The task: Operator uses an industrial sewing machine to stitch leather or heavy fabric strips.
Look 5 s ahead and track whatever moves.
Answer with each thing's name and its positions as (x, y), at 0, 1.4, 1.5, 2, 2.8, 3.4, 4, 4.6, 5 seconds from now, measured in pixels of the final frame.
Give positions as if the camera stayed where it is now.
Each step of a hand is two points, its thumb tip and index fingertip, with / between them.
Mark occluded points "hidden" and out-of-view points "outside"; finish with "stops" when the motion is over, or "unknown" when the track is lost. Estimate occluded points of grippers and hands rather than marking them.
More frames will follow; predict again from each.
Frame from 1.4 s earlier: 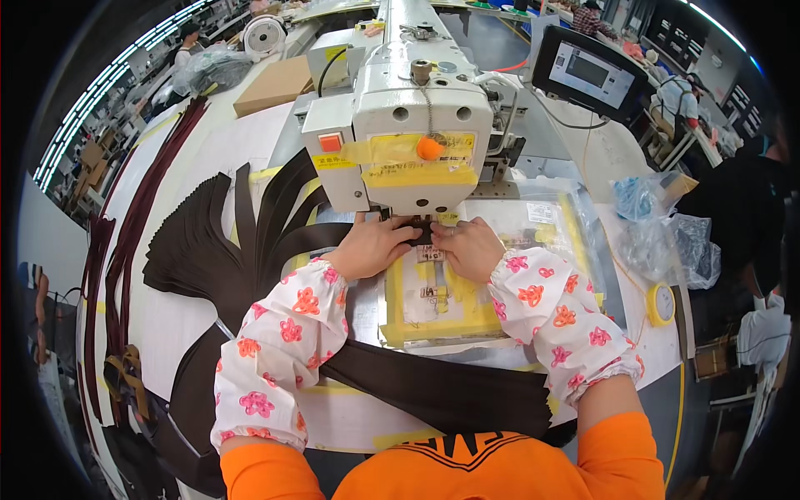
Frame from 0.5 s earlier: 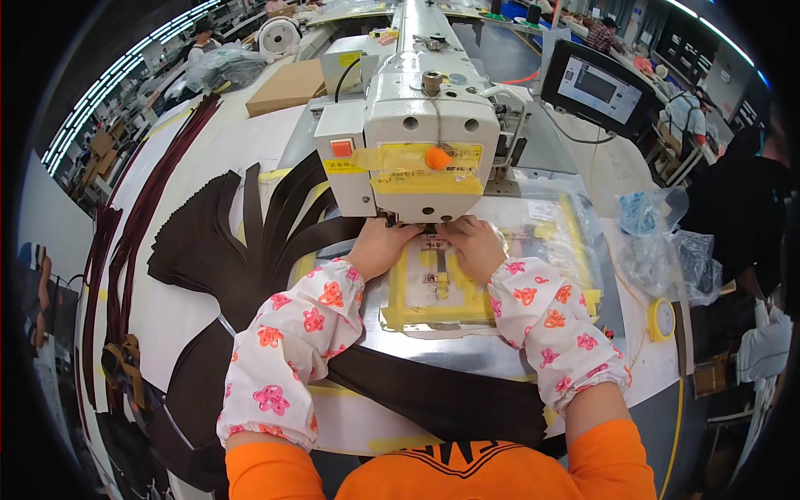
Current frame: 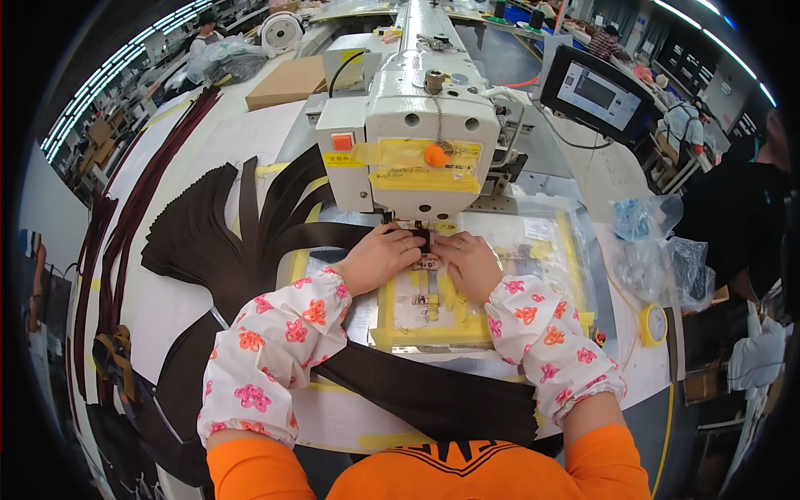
dark brown webbing strap: (312, 234) (322, 224) (329, 225) (323, 235) (289, 202) (302, 221) stops
dark brown webbing strap: hidden hidden hidden hidden hidden hidden (387, 299) (404, 308) (428, 279)
left hand: (408, 265)/(411, 257) (292, 352)/(280, 327) (252, 365)/(240, 340) (283, 332)/(277, 324) (294, 178)/(286, 180) (384, 362)/(376, 356) (351, 253)/(347, 252) (363, 244)/(357, 246) (397, 283)/(390, 278)
right hand: (450, 263)/(435, 250) (459, 252)/(444, 239) (462, 255)/(447, 241) (452, 262)/(441, 249) (442, 272)/(433, 253) (436, 267)/(429, 254) (471, 300)/(465, 276) (477, 313)/(469, 286) (490, 269)/(493, 258)

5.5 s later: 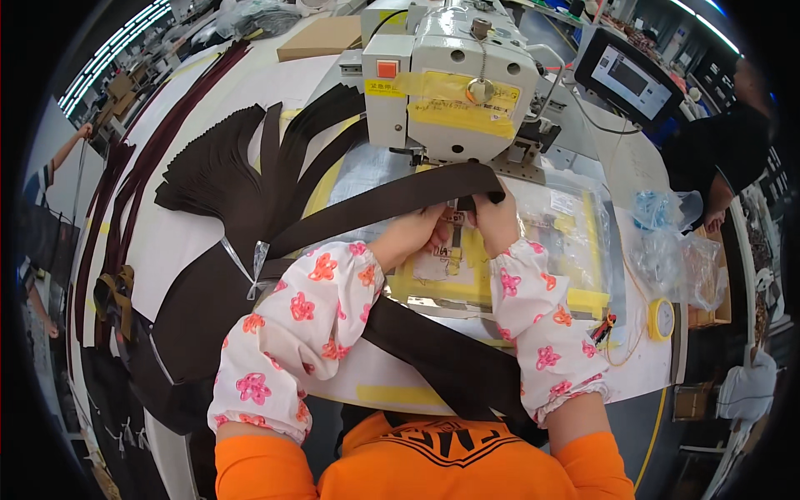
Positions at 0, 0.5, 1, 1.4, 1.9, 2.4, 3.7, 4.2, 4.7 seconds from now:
dark brown webbing strap: (375, 204) (380, 194) (377, 178) (380, 184) (373, 173) (376, 170) (354, 156) (349, 162) (342, 170)
left hand: (453, 206)/(452, 224) (458, 197)/(456, 196) (446, 208)/(453, 196) (454, 216)/(462, 201) (450, 211)/(453, 198) (441, 215)/(448, 201) (431, 208)/(440, 201) (435, 223)/(451, 209) (432, 207)/(440, 191)
right hand: (475, 185)/(471, 184) (470, 190)/(478, 177) (472, 184)/(475, 172) (475, 186)/(482, 171) (472, 184)/(481, 173) (464, 188)/(473, 177) (477, 214)/(459, 204) (488, 218)/(471, 203) (459, 226)/(457, 218)

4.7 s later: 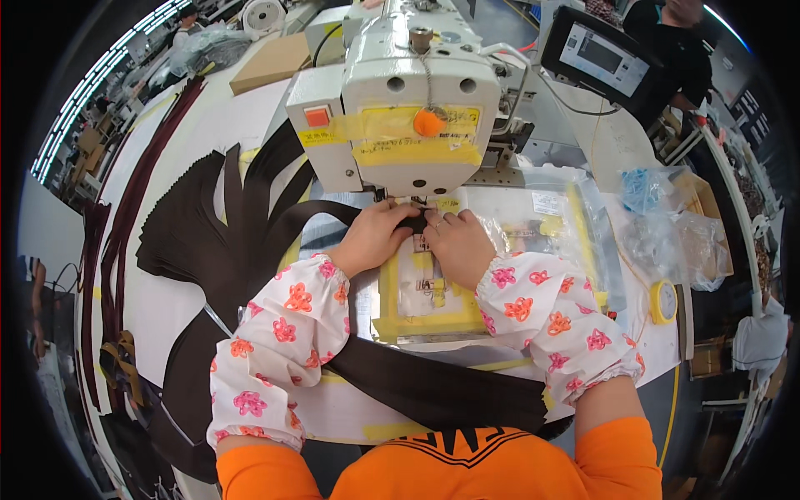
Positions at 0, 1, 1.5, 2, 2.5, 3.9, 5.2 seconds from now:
dark brown webbing strap: (308, 210) (322, 210) (324, 216) (300, 210) (300, 209) (262, 160) (296, 219)
left hand: (407, 232)/(413, 213) (420, 226)/(420, 214) (417, 218)/(425, 207) (412, 244)/(416, 234) (411, 243)/(413, 234) (288, 168)/(280, 166) (249, 305)/(214, 285)
right hand: (439, 247)/(435, 238) (472, 229)/(451, 217) (466, 227)/(445, 210) (454, 243)/(437, 224) (448, 239)/(438, 227) (448, 243)/(439, 233) (466, 238)/(454, 232)

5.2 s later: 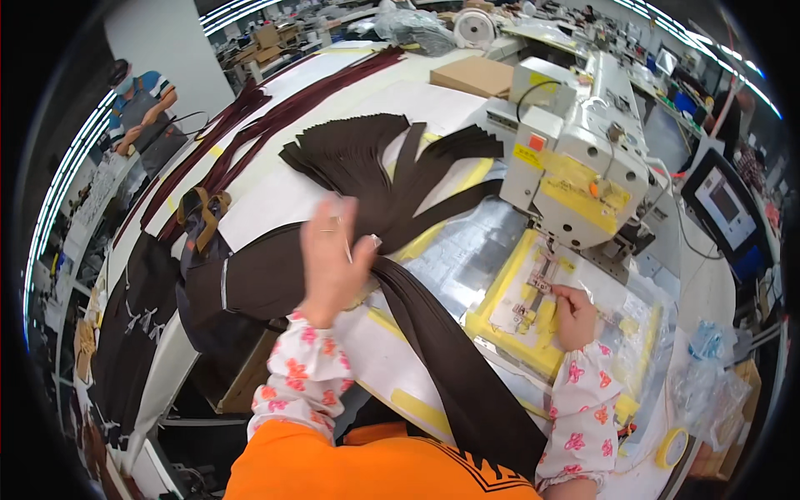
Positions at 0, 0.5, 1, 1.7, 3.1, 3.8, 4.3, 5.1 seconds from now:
left hand: (367, 245)/(352, 211) (364, 209)/(356, 190) (359, 215)/(356, 198) (356, 214)/(355, 197) (371, 188)/(362, 178) (324, 313)/(324, 301) (347, 244)/(326, 243) (492, 306)/(484, 302)
right hand: (557, 299)/(551, 290) (543, 302)/(538, 291) (542, 303)/(536, 293) (540, 302)/(534, 292) (561, 304)/(554, 296) (558, 302)/(551, 295) (528, 289)/(524, 283) (541, 288)/(541, 284)

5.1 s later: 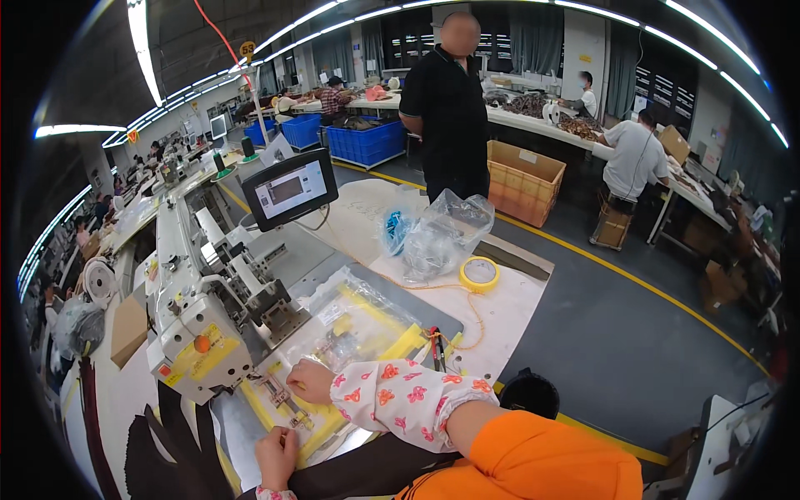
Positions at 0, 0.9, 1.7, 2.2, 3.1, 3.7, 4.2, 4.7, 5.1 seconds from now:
dark brown webbing strap: (206, 431) (179, 433) (188, 419) stops
dark brown webbing strap: hidden hidden (341, 458) (334, 439) (300, 422) (252, 425) (241, 425) (240, 411) (235, 419)
dark brown webbing strap: hidden hidden (338, 465) (344, 442) (307, 449) stops
left hand: (293, 433)/(290, 436) (192, 441)/(183, 435) (324, 456)/(321, 457) (312, 445)/(307, 445) (293, 414)/(292, 416) (298, 440)/(296, 432) (269, 381)/(276, 386) (276, 388)/(275, 376) (280, 395)/(276, 379)
right hand: (294, 385)/(292, 383) (293, 387)/(291, 386) (361, 450)/(358, 442) (329, 422)/(328, 415) (335, 380)/(295, 369) (291, 362)/(297, 351) (280, 372)/(279, 361) (279, 365)/(272, 354) (275, 368)/(270, 356)

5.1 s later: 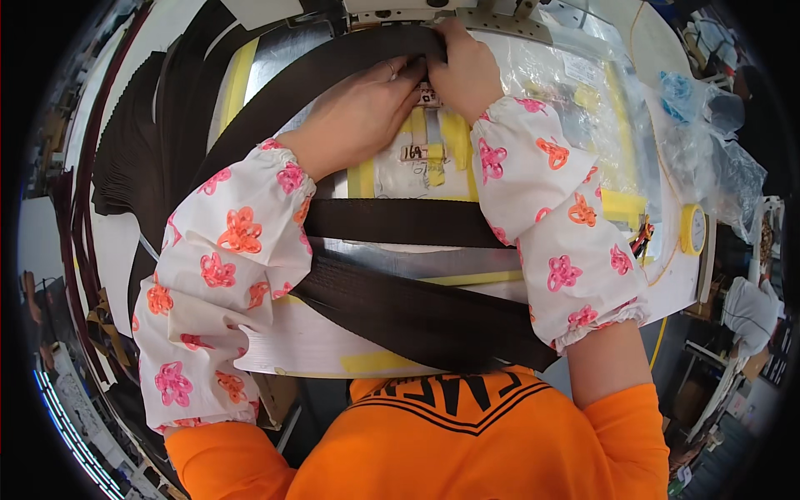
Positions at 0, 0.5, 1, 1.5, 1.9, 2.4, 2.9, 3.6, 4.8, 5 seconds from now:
dark brown webbing strap: (298, 85) (310, 78) (300, 76) (296, 73) (289, 76) (284, 88) (250, 93) (243, 100) (254, 82) (256, 80)
left hand: (412, 96)/(425, 69) (411, 99)/(419, 82) (409, 114)/(418, 90) (399, 104)/(418, 86) (409, 110)/(416, 91) (395, 120)/(390, 105) (382, 99)/(395, 79) (388, 95)/(405, 74) (387, 69)/(394, 58) (383, 79)/(393, 65)
right hand: (432, 54)/(437, 35) (428, 60)/(438, 39) (437, 94)/(436, 71) (434, 82)/(442, 73) (424, 79)/(436, 70) (432, 105)/(420, 69) (439, 103)/(422, 79) (443, 103)/(427, 78) (452, 83)/(426, 55) (450, 87)/(426, 58)

